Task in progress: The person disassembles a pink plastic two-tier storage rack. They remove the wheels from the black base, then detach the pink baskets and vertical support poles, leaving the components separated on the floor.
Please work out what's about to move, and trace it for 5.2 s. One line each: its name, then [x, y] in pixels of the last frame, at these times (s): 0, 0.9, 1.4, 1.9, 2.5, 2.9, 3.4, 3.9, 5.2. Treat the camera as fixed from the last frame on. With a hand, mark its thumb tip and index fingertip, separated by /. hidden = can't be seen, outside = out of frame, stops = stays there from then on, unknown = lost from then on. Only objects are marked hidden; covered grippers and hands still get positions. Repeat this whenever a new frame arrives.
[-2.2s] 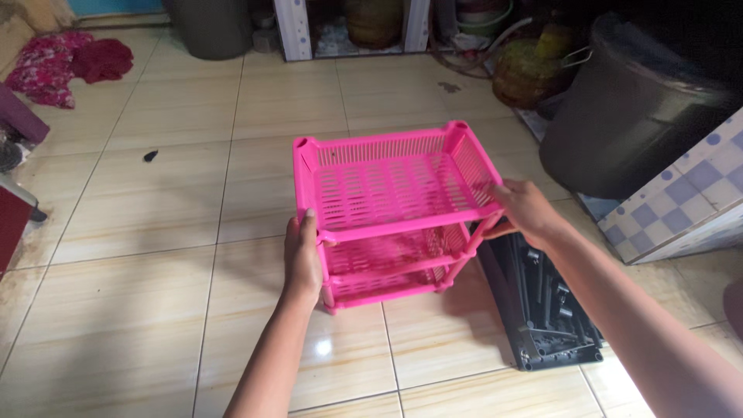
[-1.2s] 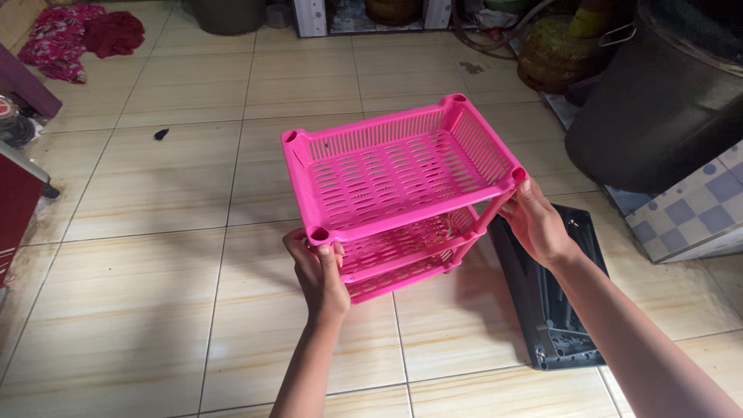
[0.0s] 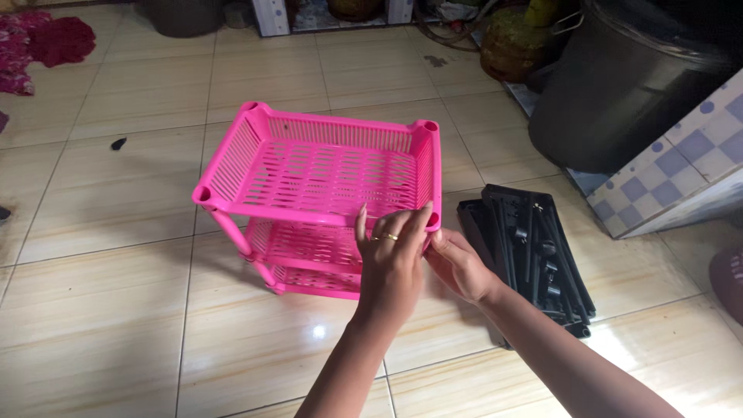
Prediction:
pink slotted basket tray: [325, 172] [327, 169] [328, 172] [328, 148] [344, 145] [340, 158] [336, 166] [349, 159] [352, 154]
pink plastic tiered rack: [316, 250] [316, 249] [318, 250] [310, 230] [375, 245] [338, 257] [335, 266] [329, 265] [367, 240]
pink plastic support pole: hidden hidden hidden [385, 244] [355, 253] [306, 270] [295, 273] [290, 263] hidden
pink plastic support pole: hidden hidden hidden hidden [433, 199] [424, 222] [412, 254] hidden [256, 206]
left hand: [422, 235]/[428, 200] [415, 225]/[430, 200] [417, 229]/[430, 202] [373, 214]/[396, 205] [334, 216]/[361, 211] [421, 226]/[416, 198] [407, 235]/[413, 208] [420, 239]/[419, 218] [339, 212]/[359, 189]
right hand: [439, 232]/[407, 236] [437, 224]/[410, 233] [437, 222]/[401, 231] [410, 236]/[390, 227] [460, 176]/[431, 179] [434, 231]/[408, 225] [429, 226]/[401, 227] [439, 232]/[401, 236] [460, 210]/[434, 203]

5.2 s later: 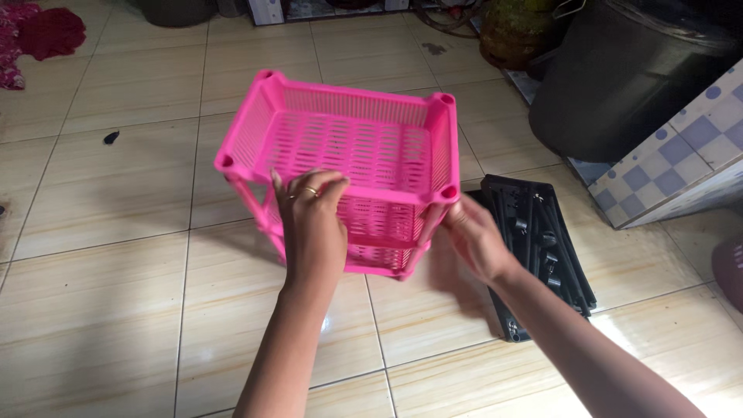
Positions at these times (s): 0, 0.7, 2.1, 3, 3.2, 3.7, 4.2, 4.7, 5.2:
pink slotted basket tray: [346, 145] [339, 148] [339, 142] [338, 152] [341, 144] [382, 135] [387, 134] [400, 162] [349, 161]
pink plastic tiered rack: [362, 232] [326, 228] [332, 226] [328, 233] [371, 245] [371, 236] [376, 235] [400, 254] [368, 244]
pink plastic support pole: hidden hidden hidden hidden hidden hidden hidden [496, 175] [453, 231]
pink plastic support pole: [248, 200] [241, 202] [245, 206] [243, 169] hidden hidden hidden hidden hidden
left hand: [334, 204]/[353, 181] [415, 224]/[426, 201] [432, 214]/[435, 176] [384, 264]/[380, 235] [360, 259]/[358, 229] [413, 228]/[415, 183] [418, 212]/[428, 197] [331, 231]/[348, 236] [348, 207]/[351, 172]
right hand: [457, 201]/[430, 194] [436, 219]/[415, 207] [459, 191]/[419, 197] [492, 162]/[464, 156] [474, 164]/[435, 163] [453, 225]/[419, 231] [479, 212]/[436, 225] [493, 198]/[479, 207] [486, 210]/[449, 200]

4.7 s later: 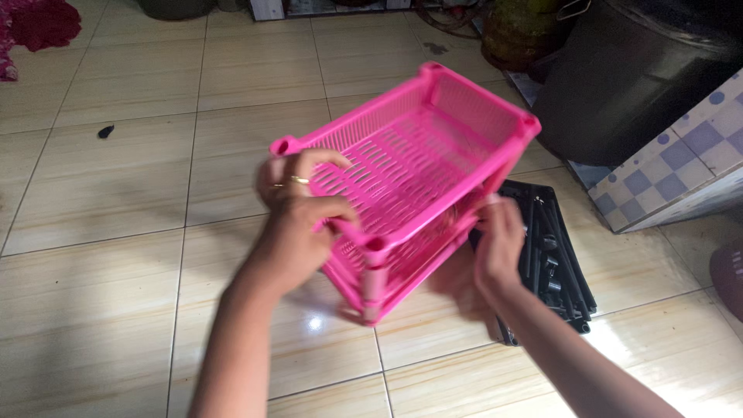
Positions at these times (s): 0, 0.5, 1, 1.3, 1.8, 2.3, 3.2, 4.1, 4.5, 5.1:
pink slotted basket tray: [403, 160] [351, 158] [354, 154] [353, 147] [378, 134] [390, 125] [278, 272] [296, 269] stops
pink plastic tiered rack: [401, 253] [368, 243] [338, 239] [369, 244] [384, 242] [391, 259] [391, 259] [386, 197] [362, 153] [387, 179]
pink plastic support pole: [499, 175] [454, 231] [430, 262] [384, 268] [347, 251] [355, 269] [355, 269] [416, 246] [419, 251] [429, 288]
pink plastic support pole: hidden hidden hidden hidden [459, 220] [466, 231] [500, 196] [496, 185] [482, 183] [484, 237]
left hand: [331, 228]/[348, 234] [349, 204]/[354, 169] [384, 225]/[411, 223] [352, 213]/[365, 223] [304, 186]/[304, 149] [351, 190]/[354, 166] [243, 317]/[239, 312] [371, 262]/[374, 259] [381, 219]/[372, 219] [390, 222]/[368, 215]
right hand: [494, 198]/[479, 207] [487, 210]/[450, 199] [502, 205]/[447, 216] [521, 177]/[489, 161] [493, 191]/[456, 197] [541, 178]/[478, 165] [490, 193]/[508, 175] [418, 243]/[417, 220] [423, 265]/[424, 246] [431, 293]/[433, 272]

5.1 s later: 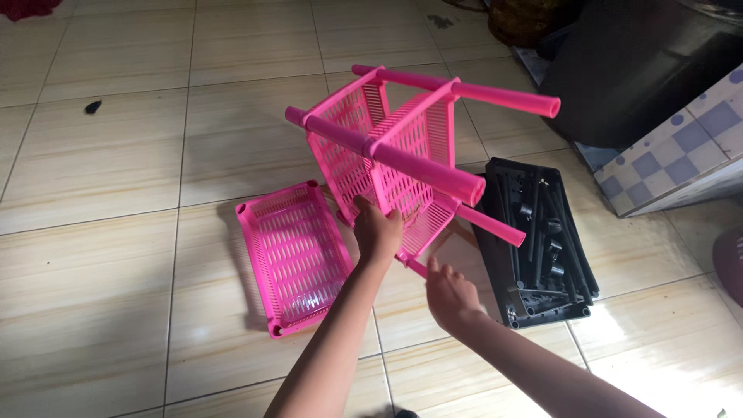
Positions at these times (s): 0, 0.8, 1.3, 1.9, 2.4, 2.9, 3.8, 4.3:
pink plastic tiered rack: [389, 165] [396, 169] [399, 170] [393, 167] [404, 171] [391, 162] [394, 171] [377, 160]
pink plastic support pole: [432, 278] [440, 294] [440, 295] [441, 290] [442, 308] [353, 298] [298, 257] [298, 257]
pink plastic support pole: [491, 226] [503, 241] [503, 243] [505, 234] [499, 254] [501, 233] [500, 248] [504, 209]
left hand: [392, 210]/[369, 202] [396, 217]/[385, 202] [393, 213]/[384, 200] [394, 215]/[380, 201] [396, 219]/[385, 204] [386, 199]/[377, 185] [381, 206]/[373, 196] [372, 201]/[364, 192]
right hand: [434, 282]/[436, 261] [417, 284]/[429, 289] [415, 284]/[431, 293] [410, 272]/[416, 274] [399, 290]/[414, 293] [357, 316]/[345, 292] [701, 224]/[705, 196] outside

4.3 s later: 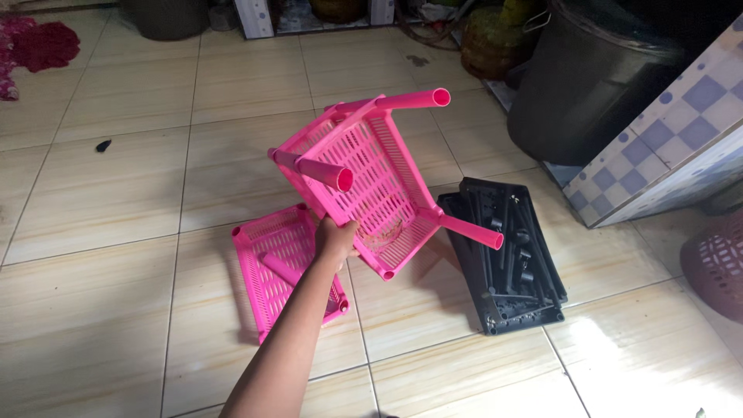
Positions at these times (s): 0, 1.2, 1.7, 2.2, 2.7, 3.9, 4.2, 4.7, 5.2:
pink plastic tiered rack: [360, 186] [379, 201] [366, 200] [411, 157] [390, 191] [388, 188] [390, 185] [389, 183] [396, 181]
pink plastic support pole: [471, 231] [468, 275] [472, 277] [543, 225] [433, 255] [391, 259] stops
left hand: [356, 222]/[349, 214] [361, 232]/[355, 219] [357, 247]/[351, 241] [472, 360]/[472, 352] [399, 204]/[379, 197] [373, 202]/[364, 196] [374, 200]/[365, 193] [376, 199]/[365, 193] [381, 197]/[372, 201]
right hand: [709, 168]/[708, 141] [513, 171]/[512, 157] [453, 237]/[445, 257] [507, 177]/[508, 190] [400, 227]/[401, 224] [381, 214]/[377, 235] [381, 214]/[378, 237] [383, 214]/[378, 238] [378, 221]/[383, 235]

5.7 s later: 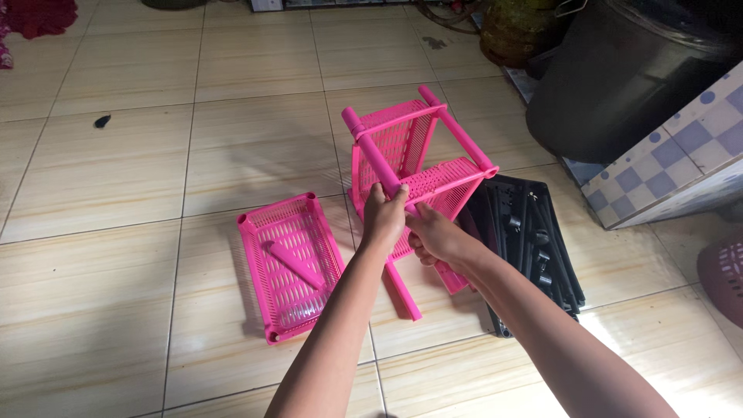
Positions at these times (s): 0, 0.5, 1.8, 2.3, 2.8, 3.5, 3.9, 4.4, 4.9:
pink plastic tiered rack: [416, 172] [418, 170] [420, 176] [416, 174] [398, 181] [424, 132] [426, 171] [414, 184] [414, 183]
pink plastic support pole: [435, 253] [433, 249] [323, 274] [288, 288] stops
left hand: [404, 186]/[397, 189] [405, 182]/[399, 186] [327, 274]/[322, 276] [389, 194]/[362, 192] [343, 178]/[337, 180] [330, 224]/[335, 223] [366, 179]/[372, 185] [394, 192]/[377, 190] [401, 189]/[389, 193]
right hand: [405, 216]/[410, 221] [414, 198]/[408, 219] [442, 248]/[437, 241] [477, 209]/[480, 184] [428, 287]/[433, 280] [538, 192]/[537, 193] [447, 224]/[456, 195] [406, 220]/[401, 249] [406, 224]/[400, 243]

